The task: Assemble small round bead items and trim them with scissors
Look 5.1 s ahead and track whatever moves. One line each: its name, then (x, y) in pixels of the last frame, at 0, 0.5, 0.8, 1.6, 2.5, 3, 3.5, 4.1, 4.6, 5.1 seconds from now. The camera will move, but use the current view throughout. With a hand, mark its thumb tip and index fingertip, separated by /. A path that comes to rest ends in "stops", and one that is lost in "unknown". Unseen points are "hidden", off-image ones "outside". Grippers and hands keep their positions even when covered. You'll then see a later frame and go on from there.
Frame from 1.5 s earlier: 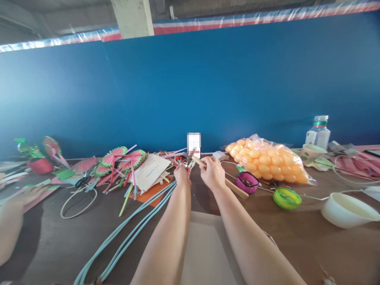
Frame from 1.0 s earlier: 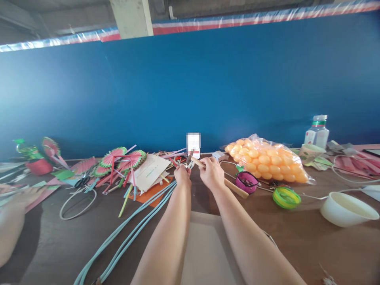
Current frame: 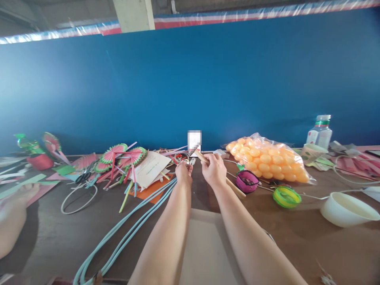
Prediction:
wooden-handled hammer: (218, 173) (218, 174) (218, 175) (221, 186) (216, 190) stops
right hand: (205, 162)/(203, 158) (204, 164)/(201, 160) (202, 165)/(200, 161) (203, 176)/(202, 174) (202, 161)/(198, 160) (214, 153)/(212, 155) (252, 181)/(250, 185) (250, 183)/(248, 183) (243, 173)/(242, 174) (200, 154)/(204, 153)

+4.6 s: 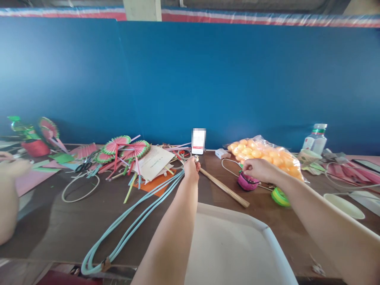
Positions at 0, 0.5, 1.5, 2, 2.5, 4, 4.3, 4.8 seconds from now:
left hand: (194, 157)/(195, 157) (194, 156)/(194, 157) (197, 154)/(199, 156) stops
right hand: (246, 172)/(245, 173) (208, 151)/(211, 151) (204, 157)/(206, 157) (203, 157)/(205, 157) (204, 157)/(205, 156) (205, 157)/(207, 159) stops

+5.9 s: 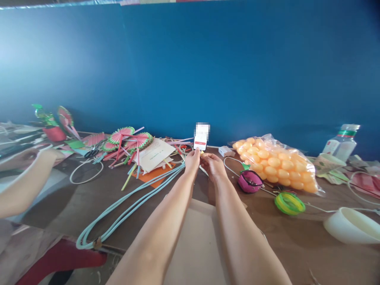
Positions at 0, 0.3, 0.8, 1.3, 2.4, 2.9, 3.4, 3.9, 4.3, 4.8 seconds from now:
small yellowish craft piece: (201, 153) (202, 153) (202, 153) (201, 153) (196, 155) (195, 156) stops
left hand: (198, 148)/(203, 154) (199, 149)/(203, 155) (199, 149)/(204, 156) (199, 149)/(204, 153) (187, 150)/(190, 152) stops
right hand: (200, 154)/(205, 157) (200, 153)/(206, 156) (201, 153)/(207, 157) (202, 152)/(207, 157) (201, 172)/(205, 167) (206, 161)/(207, 155) (203, 160)/(202, 154) stops

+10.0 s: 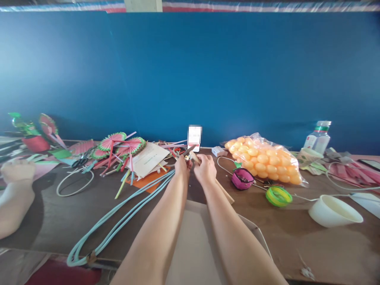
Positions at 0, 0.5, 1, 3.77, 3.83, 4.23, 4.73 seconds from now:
wooden-handled hammer: (214, 179) (214, 179) (214, 180) (203, 184) stops
right hand: (197, 162)/(196, 157) (198, 161)/(197, 156) (199, 163)/(198, 158) (220, 178)/(218, 180) (220, 178)/(217, 181) (226, 179)/(225, 182) (226, 176)/(225, 179)

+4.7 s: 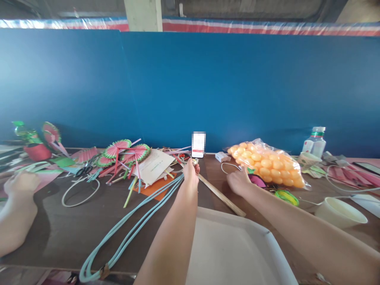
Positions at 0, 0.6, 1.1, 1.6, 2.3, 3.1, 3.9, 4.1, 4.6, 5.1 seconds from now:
left hand: (192, 158)/(193, 160) (191, 158)/(192, 159) (191, 158)/(193, 159) (191, 159)/(193, 160) (192, 159)/(193, 160) (192, 159)/(194, 160) (195, 158)/(196, 159) (196, 159)/(197, 159) (199, 157)/(198, 157) (200, 157)/(200, 157)
right hand: (233, 181)/(232, 185) (231, 182)/(227, 185) (210, 163)/(207, 163) (202, 161)/(205, 162) stops

